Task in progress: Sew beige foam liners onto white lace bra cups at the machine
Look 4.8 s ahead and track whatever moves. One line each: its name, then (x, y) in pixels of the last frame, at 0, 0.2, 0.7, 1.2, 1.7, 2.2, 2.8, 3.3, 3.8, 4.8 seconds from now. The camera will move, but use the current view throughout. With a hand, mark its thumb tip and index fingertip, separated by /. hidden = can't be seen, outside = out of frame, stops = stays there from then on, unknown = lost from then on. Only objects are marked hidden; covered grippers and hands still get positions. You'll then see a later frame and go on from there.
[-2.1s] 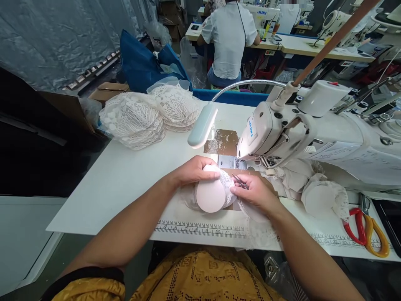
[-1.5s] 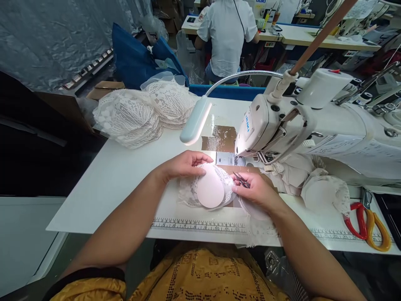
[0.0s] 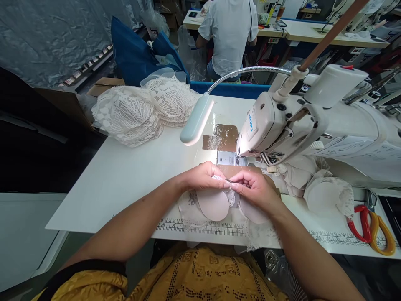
white lace bra cup with foam liner: (212, 203) (212, 203) (207, 199) (212, 201) (212, 199) (212, 201) (211, 202) (207, 205) (111, 109) (124, 105)
white lace bra cup with foam liner: (255, 212) (255, 212) (255, 212) (255, 212) (255, 212) (255, 212) (255, 212) (249, 214) (123, 86) (169, 95)
black thread snips: (233, 181) (234, 180) (239, 191) (238, 181) (240, 174) (232, 180) (237, 178) (277, 198) (151, 111) (253, 222)
left hand: (231, 188)/(224, 192) (231, 187)/(228, 190) (208, 183)/(212, 176) (223, 187)/(226, 175) (228, 182)/(230, 183) (230, 185)/(225, 190) (229, 188)/(223, 189) (195, 203)/(192, 204) (47, 114)/(51, 104) (226, 201)/(239, 187)
right hand: (231, 185)/(229, 184) (231, 186)/(229, 181) (230, 191)/(231, 197) (229, 184)/(229, 187) (239, 176)/(232, 171) (230, 183)/(228, 183) (238, 183)/(237, 179) (263, 198)/(262, 200) (151, 117)/(143, 103) (258, 225)/(255, 223)

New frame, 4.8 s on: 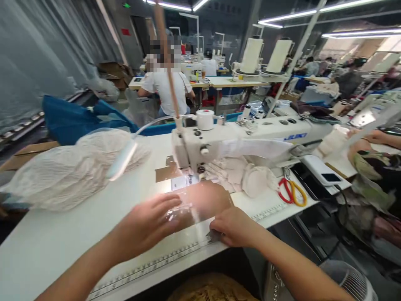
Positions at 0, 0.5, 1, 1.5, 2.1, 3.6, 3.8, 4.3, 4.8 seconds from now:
black thread snips: (213, 233) (240, 226) (233, 221) (251, 206) stops
white lace bra cup with beige liner: (259, 181) (267, 177) (262, 191) (171, 254) (133, 283) hidden (163, 286) (169, 281) outside
white lace bra cup with beige liner: hidden hidden (261, 194) (177, 253) (145, 290) (91, 239) stops
left hand: (170, 220)/(179, 203) (255, 184)/(260, 182) (249, 188)/(251, 178) (162, 238)/(166, 224) (106, 247)/(124, 245) (134, 289)/(133, 241) outside/(180, 265) (148, 290)/outside outside/(177, 250)
right hand: (217, 234)/(215, 234) (244, 228)/(239, 227) (238, 224)/(232, 213) (208, 215)/(199, 206) (138, 258)/(144, 248) unknown

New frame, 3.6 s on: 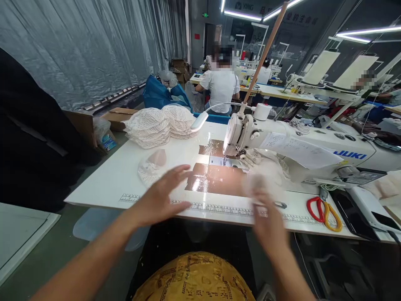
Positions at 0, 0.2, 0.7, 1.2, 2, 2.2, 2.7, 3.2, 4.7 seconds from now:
white lace bra cup with beige liner: hidden (201, 210) (207, 207) (208, 231) (208, 214) (208, 213) (207, 194) (205, 198) (207, 186)
left hand: (186, 201)/(191, 174) (200, 222)/(214, 205) (194, 206)/(192, 220) (205, 227)/(213, 196) (207, 209)/(210, 209) (208, 203)/(207, 203) (211, 209)/(214, 198) (204, 208)/(208, 185) (210, 172)/(204, 180)

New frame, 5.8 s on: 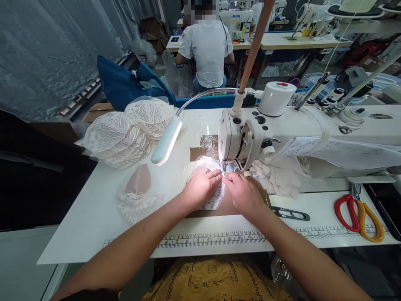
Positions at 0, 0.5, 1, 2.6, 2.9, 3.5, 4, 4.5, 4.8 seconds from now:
white lace bra cup with beige liner: (206, 181) (207, 173) (206, 170) (169, 187) (124, 199) stops
white lace bra cup with beige liner: (139, 194) (139, 194) (139, 194) hidden hidden (215, 222) (223, 228) (216, 222) (211, 222)
left hand: (220, 182)/(224, 177) (220, 177)/(226, 172) (218, 174)/(223, 167) (178, 203)/(179, 191) (161, 221)/(159, 194) (189, 258)/(210, 234) (195, 249)/(202, 231) (196, 242)/(202, 214) (197, 238)/(201, 221)
right hand: (235, 186)/(225, 184) (234, 183)/(223, 175) (235, 184)/(223, 177) unknown

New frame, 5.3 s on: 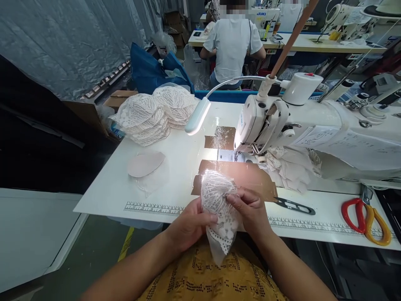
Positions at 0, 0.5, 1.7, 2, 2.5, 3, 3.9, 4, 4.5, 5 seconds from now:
white lace bra cup with beige liner: (219, 209) (215, 218) (217, 214) (185, 155) (220, 162) (218, 157) (218, 155) (217, 156) (223, 176) (221, 186)
left hand: (215, 213)/(224, 198) (201, 216)/(204, 188) (222, 190)/(216, 197) (190, 149)/(185, 157) (237, 177)/(230, 181) (235, 166)/(236, 166) (229, 161)/(233, 155) (228, 161)/(233, 155) (217, 187)/(228, 194) (227, 174)/(236, 168)
right hand: (230, 196)/(233, 206) (217, 212)/(222, 213) (227, 191)/(230, 194) (254, 179)/(252, 180) (245, 175)/(237, 178) (244, 172)/(235, 166) (247, 175)/(235, 166) (247, 174)/(235, 166) (245, 172)/(235, 168) (244, 174)/(235, 170)

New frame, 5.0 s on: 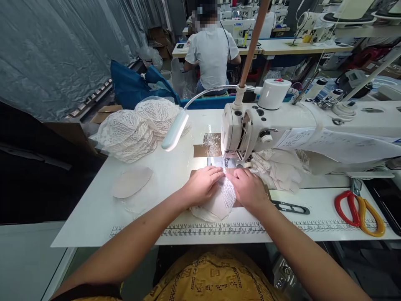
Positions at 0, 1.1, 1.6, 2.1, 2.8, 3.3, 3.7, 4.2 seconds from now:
white lace bra cup with beige liner: (214, 196) (208, 177) (208, 179) (205, 177) (205, 178) (205, 178) (205, 171) (205, 164)
left hand: (219, 183)/(227, 176) (219, 179)/(215, 185) (215, 183)/(220, 183) (214, 185)/(225, 185) (217, 187)/(227, 183) (217, 186)/(226, 180) (216, 177)/(226, 172) (216, 172)/(226, 170)
right hand: (236, 181)/(227, 177) (240, 179)/(231, 177) (240, 190)/(228, 189) (243, 193)/(228, 190) (240, 190)/(228, 187) (239, 190)/(229, 189) (240, 184)/(230, 183) (238, 179)/(227, 172)

